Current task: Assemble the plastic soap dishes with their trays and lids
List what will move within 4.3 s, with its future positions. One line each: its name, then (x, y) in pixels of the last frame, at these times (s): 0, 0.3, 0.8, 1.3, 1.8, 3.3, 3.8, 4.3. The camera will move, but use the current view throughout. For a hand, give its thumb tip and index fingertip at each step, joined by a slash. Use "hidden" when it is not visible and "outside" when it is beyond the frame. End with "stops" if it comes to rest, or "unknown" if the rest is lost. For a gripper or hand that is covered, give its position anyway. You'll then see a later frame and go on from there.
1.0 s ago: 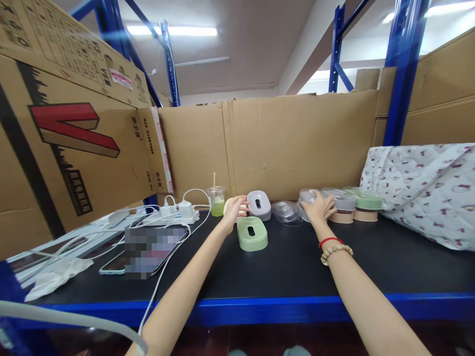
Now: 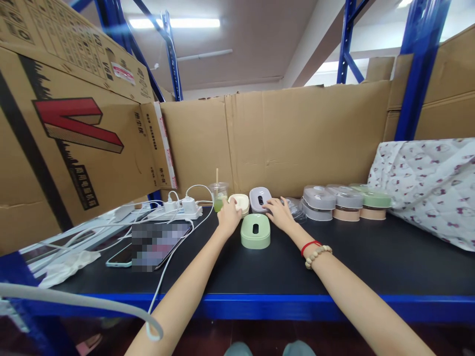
green soap dish: (255, 230) (255, 230) (240, 236) (243, 215) (258, 185) (256, 205) (258, 208) (241, 195)
cream soap tray: (240, 203) (238, 203) (240, 200) (236, 178) (238, 192) (254, 187) (257, 206) (240, 195)
left hand: (238, 211)/(236, 205) (239, 217)/(236, 207) (245, 198)/(243, 197) (221, 182)/(219, 170) (229, 194)/(230, 185) (251, 191)/(247, 192) (252, 193)/(248, 200) (236, 197)/(234, 196)
right hand: (265, 213)/(260, 209) (248, 215)/(250, 215) (238, 255)/(231, 234) (237, 225)/(236, 214) (248, 197)/(249, 188) (261, 185)/(263, 182) (263, 187)/(264, 192) (259, 218)/(256, 208)

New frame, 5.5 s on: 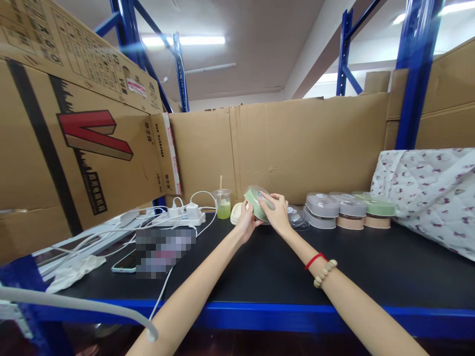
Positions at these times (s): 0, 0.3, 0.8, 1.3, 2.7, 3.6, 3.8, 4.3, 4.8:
green soap dish: (255, 205) (256, 203) (259, 203) (257, 205) (252, 208) (344, 175) (377, 186) (377, 197) (379, 197)
clear plastic lid: (260, 197) (262, 195) (264, 196) (262, 198) (252, 200) (344, 167) (376, 178) (377, 189) (378, 189)
left hand: (254, 199)/(251, 195) (255, 201)/(248, 192) (257, 203)/(252, 195) (256, 204)/(251, 196) (252, 195)/(249, 197) (250, 208)/(256, 209) (255, 215)/(260, 214) (259, 218)/(262, 219) (259, 216)/(262, 218)
right hand: (258, 198)/(259, 193) (257, 198)/(262, 191) (261, 195)/(264, 191) (260, 196)/(263, 192) (249, 210)/(254, 195) (350, 174)/(366, 178) (370, 184)/(399, 189) (361, 195)/(394, 196) (370, 204)/(383, 196)

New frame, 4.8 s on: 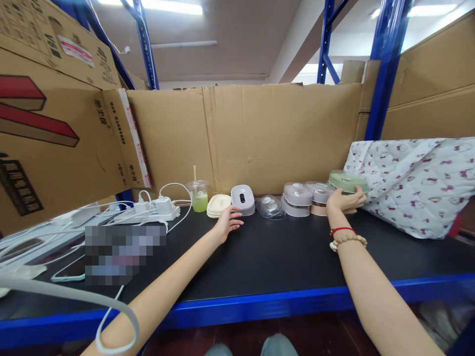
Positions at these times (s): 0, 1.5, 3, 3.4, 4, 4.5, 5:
cream soap tray: (218, 204) (222, 207) (245, 205) (240, 201) (239, 198) hidden hidden
clear plastic lid: (270, 205) (270, 205) hidden (268, 204) (263, 190) (238, 194) (233, 189)
left hand: (236, 208)/(238, 210) (208, 208)/(203, 201) (241, 205)/(242, 206) (228, 201)/(233, 200) (235, 207)/(236, 201) (231, 196)/(243, 194) (231, 193)/(237, 190)
right hand: (340, 192)/(351, 185) (253, 212)/(241, 211) (252, 189)/(248, 200) (261, 211)/(264, 200) (259, 192)/(262, 185) (237, 201)/(240, 191) (242, 195)/(253, 187)

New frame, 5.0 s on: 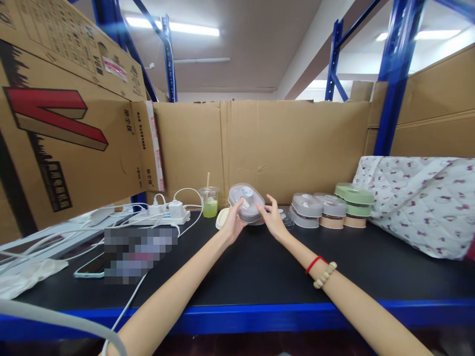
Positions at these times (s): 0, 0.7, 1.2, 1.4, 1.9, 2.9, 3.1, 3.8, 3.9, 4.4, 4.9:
gray soap dish: (246, 205) (323, 191) (337, 195) (336, 196) (333, 197) stops
clear plastic lid: (246, 197) (323, 184) (337, 188) (336, 189) (333, 190) stops
gray soap dish: hidden (255, 210) (255, 210) (255, 210) (255, 210) (257, 209) (257, 210) (245, 204) (242, 204) (251, 212) (253, 221)
cream soap tray: (223, 218) (223, 218) (223, 218) (223, 218) (236, 214) (232, 219) (232, 212) (229, 202) (228, 202) (250, 210) (253, 217)
left hand: (244, 201)/(249, 198) (243, 204)/(243, 205) (242, 206)/(243, 206) (241, 205)/(242, 206) (238, 217)/(241, 211) (226, 214)/(225, 213) (227, 210)/(225, 209) (236, 198)/(238, 204) (239, 198)/(239, 203) (244, 204)/(240, 208) (253, 202)/(246, 201)
right hand: (254, 204)/(263, 195) (337, 187)/(343, 190) (333, 192)/(356, 196) (328, 195)/(350, 196) (318, 195)/(321, 187) (264, 222)/(254, 221) (262, 226)/(253, 216) (252, 219)/(244, 212) (250, 221)/(240, 213) (252, 208)/(260, 195) (256, 204)/(258, 199)

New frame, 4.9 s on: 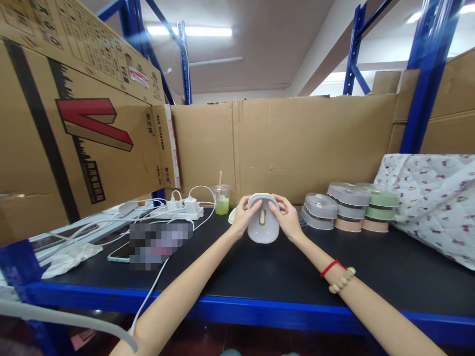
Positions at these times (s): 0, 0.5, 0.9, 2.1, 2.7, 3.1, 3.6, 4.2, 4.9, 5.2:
gray soap dish: (263, 220) (258, 213) (260, 209) (262, 220) (260, 215) (258, 212) (260, 214) (263, 204) (325, 193) (325, 197)
clear plastic lid: (294, 215) (294, 215) hidden (290, 208) (260, 207) (257, 205) (259, 206) (262, 196) (325, 185) (325, 189)
left hand: (264, 201)/(257, 200) (251, 193)/(247, 203) (254, 199)/(255, 207) (249, 207)/(254, 210) (244, 201)/(258, 204) (248, 198)/(258, 199) (252, 200)/(260, 203) (252, 193)/(256, 196) (241, 201)/(249, 202) (241, 203)/(249, 203)
right hand: (267, 203)/(268, 198) (260, 212)/(264, 203) (269, 203)/(266, 203) (282, 205)/(283, 204) (261, 211)/(263, 205) (260, 216)/(261, 209) (265, 204)/(268, 196) (272, 198)/(272, 196) (329, 184)/(342, 191) (319, 189)/(342, 193)

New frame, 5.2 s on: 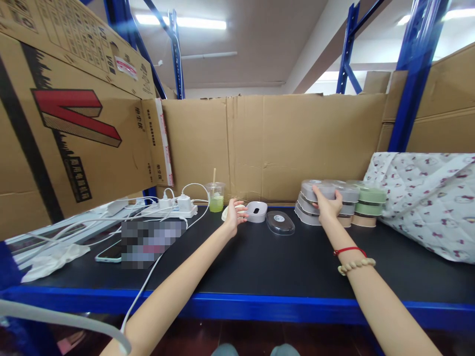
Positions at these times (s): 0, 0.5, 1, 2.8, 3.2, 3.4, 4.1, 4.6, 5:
gray soap dish: (256, 212) (256, 212) (256, 212) (259, 211) (247, 213) (244, 210) (253, 213) (256, 220) (257, 216)
cream soap tray: (225, 214) (225, 214) (225, 214) (241, 221) (237, 218) (246, 209) (252, 211) (257, 217) (256, 214)
left hand: (236, 200)/(244, 200) (242, 201)/(243, 202) (241, 207)/(243, 205) (234, 215)/(235, 212) (242, 202)/(248, 207) (243, 203)/(243, 203) (252, 203)/(251, 205) (261, 201)/(257, 205) (257, 196)/(254, 200)
right hand: (311, 186)/(333, 190) (304, 195)/(332, 186) (310, 190)/(326, 183) (258, 223)/(252, 215) (247, 227)/(240, 222) (250, 214)/(249, 205) (255, 207)/(255, 205) (261, 202)/(260, 199) (257, 208)/(260, 201)

